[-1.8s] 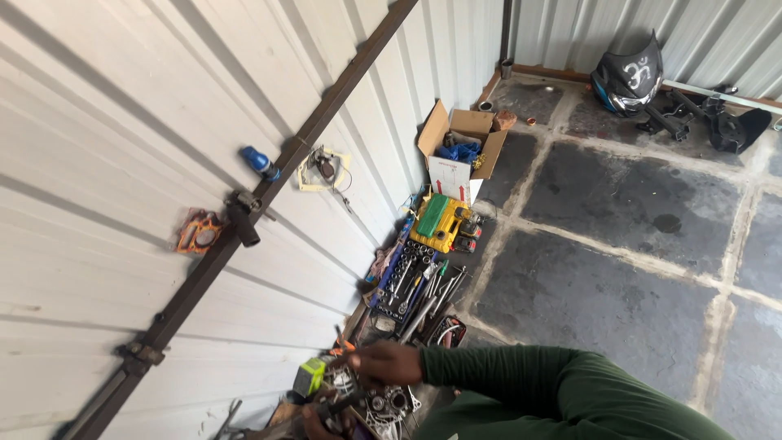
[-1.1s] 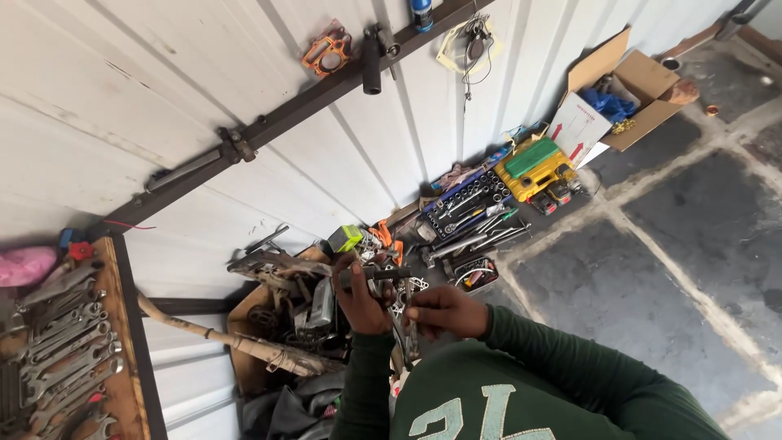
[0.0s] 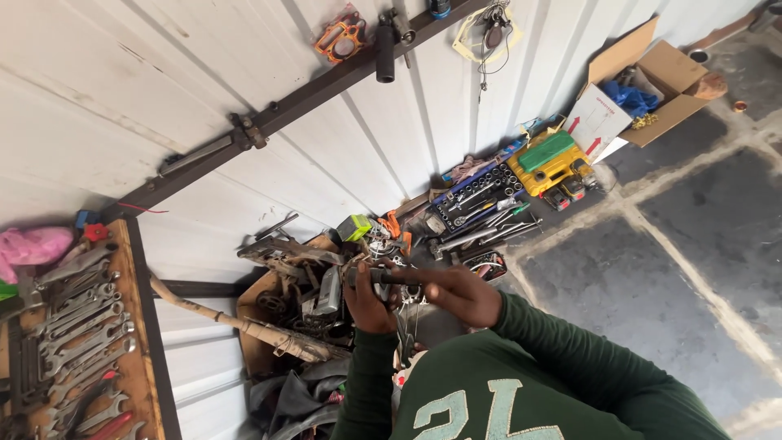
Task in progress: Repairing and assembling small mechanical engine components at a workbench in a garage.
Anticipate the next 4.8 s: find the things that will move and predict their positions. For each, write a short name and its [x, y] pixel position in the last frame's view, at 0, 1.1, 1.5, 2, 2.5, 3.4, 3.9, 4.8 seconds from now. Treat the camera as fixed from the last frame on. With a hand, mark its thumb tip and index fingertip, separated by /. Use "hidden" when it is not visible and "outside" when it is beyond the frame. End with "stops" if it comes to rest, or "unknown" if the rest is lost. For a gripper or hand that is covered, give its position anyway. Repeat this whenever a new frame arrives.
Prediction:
dark cylindrical metal puller with threaded bolt: [379, 276] [373, 281] [369, 281] [376, 286] [373, 283] [372, 289] [364, 292] [370, 288]
slim steel wrench: hidden [407, 318] [400, 325] [401, 325] [403, 324] [401, 261] [404, 281] [409, 312]
left hand: [358, 264]/[379, 263] [348, 271]/[367, 267] [346, 272]/[363, 269] [358, 275]/[365, 272] [356, 272]/[363, 267] [356, 277]/[362, 276] [352, 283]/[355, 283] [355, 277]/[357, 278]
right hand: [430, 288]/[405, 265] [424, 301]/[406, 311] [427, 332]/[397, 338] [416, 311]/[391, 263] [434, 317]/[402, 303] [416, 290]/[390, 248] [442, 278]/[396, 292] [441, 284]/[402, 315]

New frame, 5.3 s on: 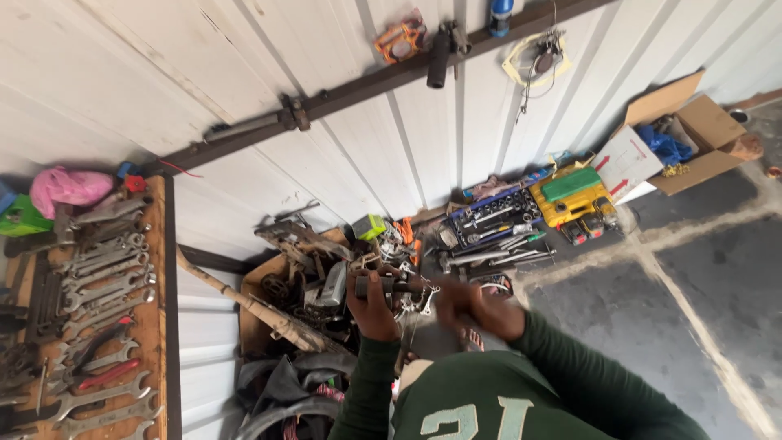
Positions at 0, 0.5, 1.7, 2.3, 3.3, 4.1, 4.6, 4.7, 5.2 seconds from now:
dark cylindrical metal puller with threaded bolt: [382, 285] [368, 306] [264, 378] [263, 371] [280, 363] [280, 365] [280, 368] [282, 361] [284, 356]
slim steel wrench: [411, 327] [400, 340] [304, 383] [311, 392] [273, 355] [304, 337] [294, 391] [283, 358] [336, 373]
left hand: [371, 276]/[373, 277] [352, 293]/[356, 293] [246, 371]/[258, 363] [250, 363]/[258, 360] [270, 354]/[275, 354] [268, 356]/[273, 355] [266, 357]/[273, 357] [270, 354]/[277, 355] [272, 346]/[279, 347]
right hand: [465, 288]/[414, 285] [437, 310]/[418, 326] [322, 374]/[324, 373] [331, 363]/[346, 383] [307, 380]/[318, 365] [334, 351]/[342, 361] [333, 345]/[330, 361] [323, 360]/[329, 370] [344, 371]/[343, 356]

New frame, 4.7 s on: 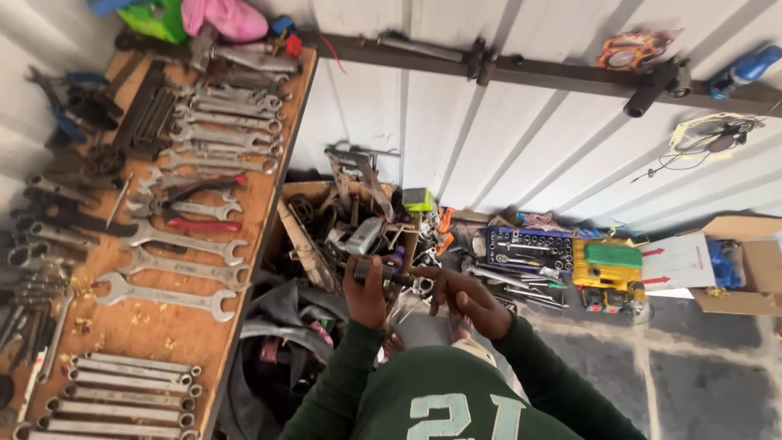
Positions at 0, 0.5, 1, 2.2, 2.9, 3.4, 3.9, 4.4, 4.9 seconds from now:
slim steel wrench: [407, 269] [407, 311] hidden [408, 302] [419, 245] [422, 273] [424, 299] [422, 251] [410, 311]
left hand: [374, 260]/[375, 264] [379, 254]/[381, 258] [385, 258]/[386, 261] [373, 254]/[375, 257] [384, 258]/[386, 258] [387, 258]/[389, 258] [380, 258]/[383, 258] [390, 263]/[392, 260] [384, 260]/[387, 256]
right hand: [466, 290]/[438, 304] [419, 313]/[420, 299] [435, 302]/[437, 300] [439, 332]/[438, 317] [442, 305]/[437, 281] [452, 311]/[441, 289] [432, 317]/[430, 299] [443, 298]/[443, 281] [454, 322]/[445, 305]

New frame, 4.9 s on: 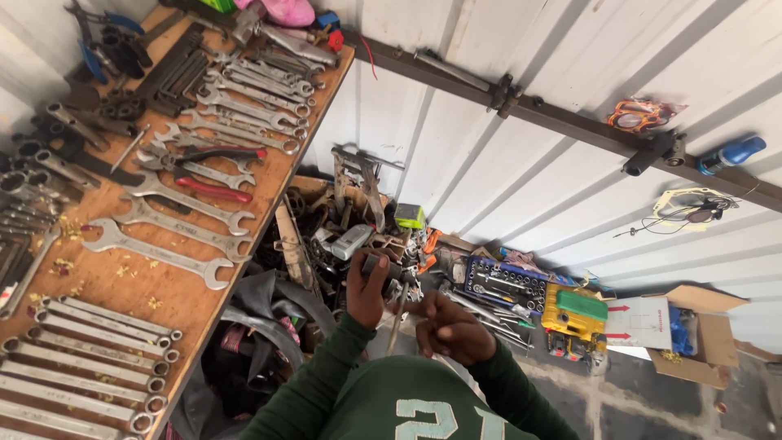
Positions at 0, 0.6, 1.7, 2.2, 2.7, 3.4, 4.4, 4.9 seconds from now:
slim steel wrench: [398, 315] [412, 301] [393, 312] [389, 313] [386, 315] [411, 298] [412, 308] [416, 261]
right hand: [439, 333]/[433, 316] [414, 314]/[416, 310] [406, 326]/[411, 318] [420, 301]/[417, 292] [418, 340]/[416, 323] [416, 314]/[409, 297] [411, 334]/[409, 317] [421, 313]/[433, 297]

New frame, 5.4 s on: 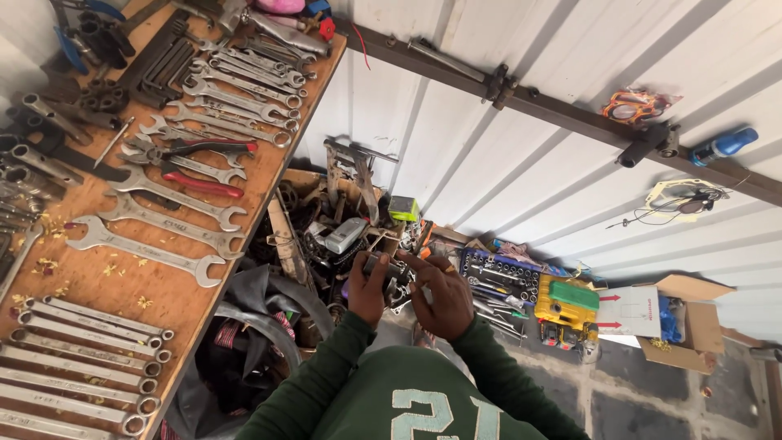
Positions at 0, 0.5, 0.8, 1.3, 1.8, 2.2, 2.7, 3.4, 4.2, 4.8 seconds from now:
dark cylindrical metal puller with threaded bolt: [380, 268] [385, 280] [384, 279] [383, 282] [382, 278] [379, 273] [380, 274] [396, 287] [380, 262] [424, 274]
slim steel wrench: [404, 276] [433, 252] [437, 244] [437, 245] [446, 246] [424, 268] [429, 266] [375, 334] [381, 313] [450, 273]
left hand: [382, 258]/[383, 263] [400, 273]/[393, 278] [400, 275]/[391, 281] [402, 277]/[388, 280] [399, 273]/[388, 277] [394, 269]/[388, 273] [394, 270]/[388, 275] [408, 286]/[411, 283] [384, 250]/[382, 254] [425, 261]/[426, 267]
right hand: [413, 284]/[422, 281] [442, 246]/[445, 239] [442, 239]/[437, 233] [444, 237]/[437, 233] [444, 248]/[439, 239] [436, 257]/[425, 259] [434, 263]/[424, 263] [550, 232]/[483, 197] [396, 334]/[380, 330] [529, 221]/[492, 218]

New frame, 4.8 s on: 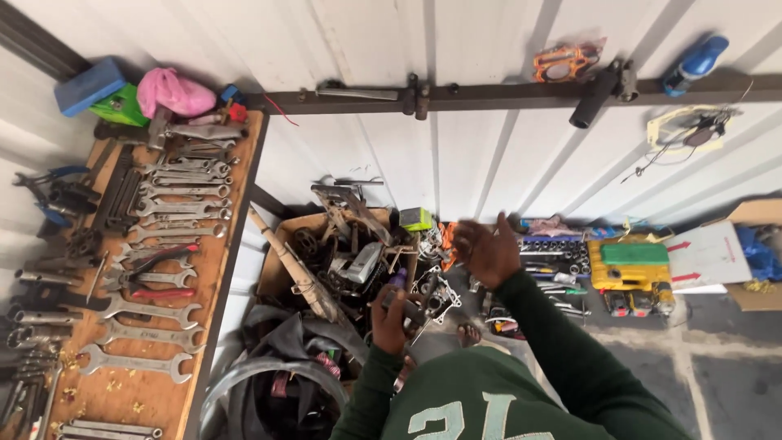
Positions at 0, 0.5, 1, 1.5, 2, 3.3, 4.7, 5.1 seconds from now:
dark cylindrical metal puller with threaded bolt: [402, 306] [409, 291] [402, 285] [428, 294] [429, 299] [403, 292] [432, 294] [424, 301]
slim steel wrench: [428, 297] [424, 339] [447, 307] [474, 272] [450, 317] hidden [454, 270] [457, 282]
left hand: [399, 292]/[403, 297] [410, 284]/[416, 285] [402, 275]/[401, 276] [425, 282]/[423, 285] [423, 283]/[424, 288] [406, 283]/[403, 284] [447, 284]/[431, 291] [440, 296]/[437, 303]
right hand: [501, 214]/[461, 224] [462, 244]/[447, 261] [506, 235]/[495, 276] [491, 241]/[465, 272] [521, 197]/[474, 217] [466, 249]/[458, 261] [469, 238]/[459, 248] [459, 247]/[450, 265]

